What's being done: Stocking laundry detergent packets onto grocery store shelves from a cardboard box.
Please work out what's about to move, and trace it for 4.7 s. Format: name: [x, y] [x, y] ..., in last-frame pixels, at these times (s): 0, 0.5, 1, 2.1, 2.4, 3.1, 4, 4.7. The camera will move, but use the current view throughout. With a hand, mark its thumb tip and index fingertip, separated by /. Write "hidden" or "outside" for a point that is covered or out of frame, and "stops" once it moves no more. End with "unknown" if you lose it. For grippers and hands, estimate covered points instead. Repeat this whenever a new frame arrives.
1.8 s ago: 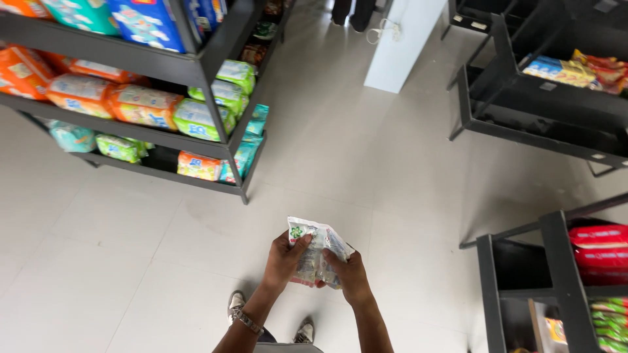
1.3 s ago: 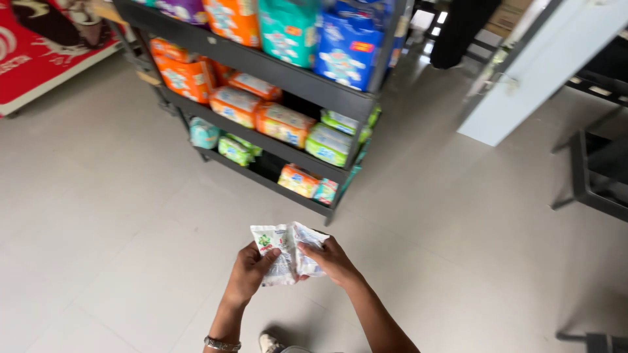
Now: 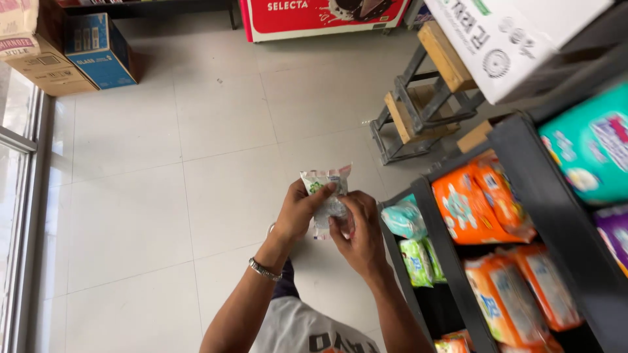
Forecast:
red-trimmed white Ariel detergent packet: [328, 199] [255, 155] [224, 91] [238, 15] [266, 5] [311, 48] [348, 107] [316, 127]
left hand: [329, 184]/[334, 184] [249, 140]/[256, 146] [219, 81]/[225, 87] [238, 7]/[243, 13] outside/[273, 8] [312, 48]/[314, 57] [371, 108]/[363, 119] [323, 125]/[318, 132]
right hand: [331, 220]/[343, 194] [262, 173]/[262, 141] [228, 108]/[229, 79] [260, 40]/[255, 43] [249, 13]/outside [306, 40]/[311, 43] [339, 100]/[340, 108] [284, 101]/[274, 108]

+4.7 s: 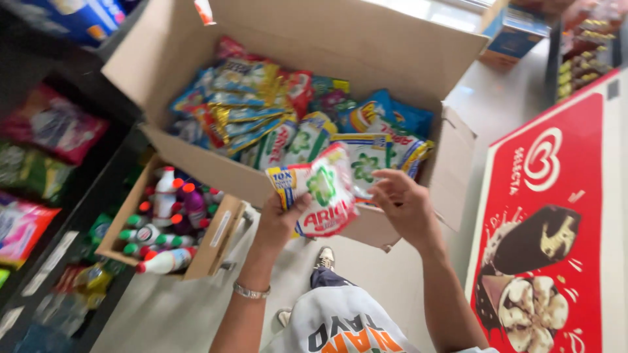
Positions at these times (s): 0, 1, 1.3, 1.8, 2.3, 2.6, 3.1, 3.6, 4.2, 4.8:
red-trimmed white Ariel detergent packet: [316, 193] [351, 157] [346, 128] [331, 118] [330, 118] [344, 133] [367, 169] [378, 136] [385, 146] [384, 177]
red-trimmed white Ariel detergent packet: hidden hidden hidden [395, 132] [395, 132] [395, 154] [388, 102] [371, 102] [390, 109] [380, 147]
green and yellow Ariel detergent packet: [400, 152] [400, 152] [400, 152] [411, 128] [371, 102] stops
left hand: [309, 198]/[310, 190] [330, 149]/[335, 139] [328, 127]/[334, 116] [318, 119]/[319, 110] [315, 119]/[315, 109] [327, 130]/[331, 121] [350, 157]/[352, 163] [359, 125]/[358, 114] [373, 142]/[363, 119] [369, 181]/[351, 162]
right hand: [373, 191]/[376, 174] [392, 142]/[392, 129] [394, 88]/[394, 79] [409, 152]/[396, 132] [395, 131]/[396, 122] [392, 174]/[386, 143] [382, 134]/[382, 125] [376, 133]/[369, 129] [397, 153]/[407, 144] [410, 180]/[411, 152]

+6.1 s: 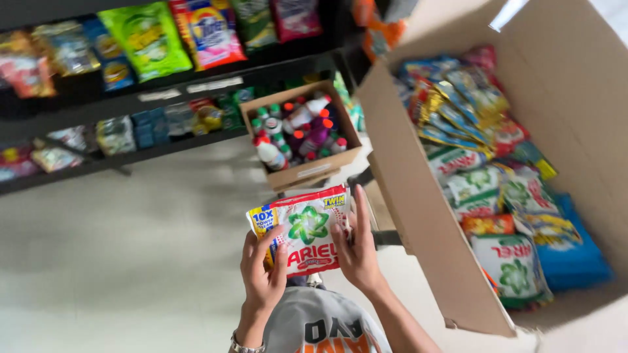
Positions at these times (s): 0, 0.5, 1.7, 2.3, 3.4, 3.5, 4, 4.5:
red-trimmed white Ariel detergent packet: [304, 230] [106, 335] outside outside outside outside outside outside
red-trimmed white Ariel detergent packet: [299, 199] [62, 319] outside outside hidden hidden hidden outside
left hand: [283, 245]/[281, 230] outside outside outside outside outside outside outside
right hand: [336, 227]/[356, 192] [136, 319]/[115, 296] outside outside outside outside outside outside

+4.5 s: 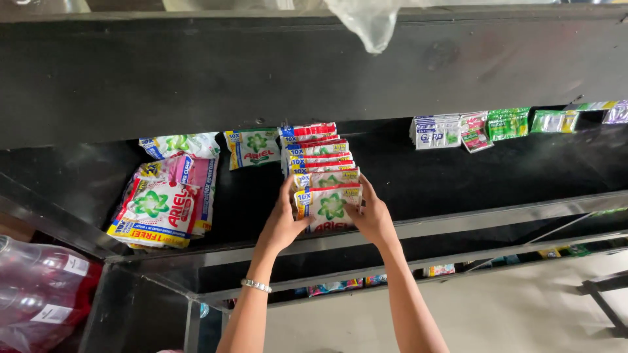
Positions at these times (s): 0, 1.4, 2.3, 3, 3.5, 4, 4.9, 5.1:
left hand: [312, 216]/[296, 182] outside outside outside outside outside outside outside
right hand: [346, 205]/[360, 174] outside outside outside outside outside outside outside

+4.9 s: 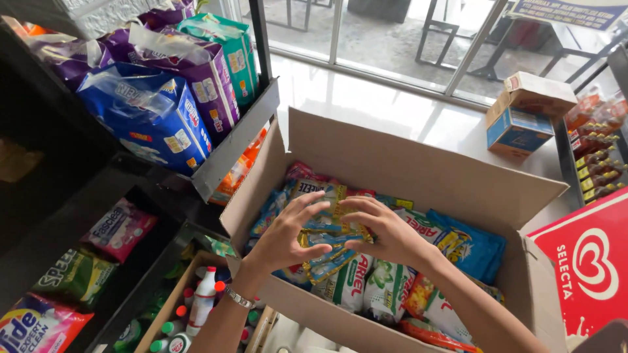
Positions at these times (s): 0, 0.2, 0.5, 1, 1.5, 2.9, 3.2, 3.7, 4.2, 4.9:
green-trimmed white Ariel twin packet: [390, 287] [390, 287] [390, 287] [390, 287] [375, 290] [367, 307] [320, 295] outside outside outside
left hand: [332, 250]/[328, 207] [326, 250]/[320, 200] [322, 255]/[319, 215] [321, 296]/[332, 247] [371, 327]/[384, 270] [377, 290]/[393, 291] [332, 274]/[338, 263] [310, 334]/[319, 303] outside outside
right hand: [347, 250]/[342, 224] [352, 247]/[350, 209] [360, 258]/[362, 222] [355, 290]/[357, 240] [385, 285]/[380, 246] [374, 324]/[380, 283] [340, 302]/[375, 266] [351, 313]/[350, 289] [314, 346]/[305, 325] outside

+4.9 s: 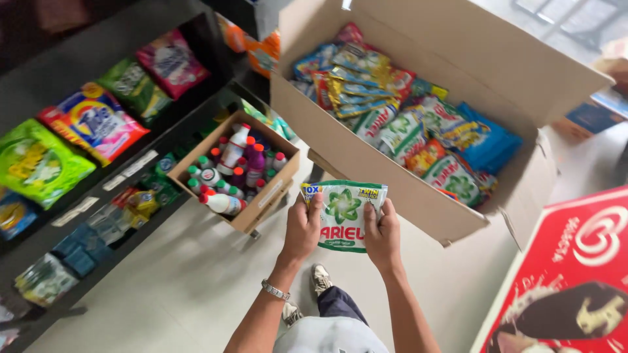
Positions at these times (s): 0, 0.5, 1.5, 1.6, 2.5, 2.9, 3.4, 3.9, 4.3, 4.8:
green-trimmed white Ariel twin packet: [342, 216] [404, 190] [462, 121] [463, 116] [471, 109] [456, 119] [425, 139] [415, 133] [396, 122] hidden
green and yellow Ariel detergent packet: [455, 182] [455, 182] [452, 184] [467, 157] [428, 114] [419, 122] [417, 142] [402, 136] [400, 131] [381, 136]
green and yellow Ariel detergent packet: [444, 121] [444, 121] [444, 121] hidden hidden hidden [419, 116] [475, 99] [415, 120] [410, 132]
green-trimmed white Ariel detergent packet: hidden hidden hidden hidden hidden hidden hidden [433, 131] [428, 139] [422, 148]
left hand: [319, 194]/[321, 199] [385, 185]/[382, 177] [440, 180]/[434, 169] [451, 164]/[444, 149] [433, 147]/[422, 131] [449, 150]/[407, 117] [415, 138]/[393, 124] [407, 133]/[376, 121] [427, 137]/[381, 119] [386, 137]/[369, 131]
right hand: [367, 206]/[365, 205] [418, 186]/[425, 173] [473, 112]/[474, 102] [478, 110]/[482, 95] [475, 108]/[468, 89] [460, 97]/[452, 66] [426, 145]/[412, 130] [467, 75]/[456, 88] [423, 105]/[403, 114] [427, 162]/[419, 150]

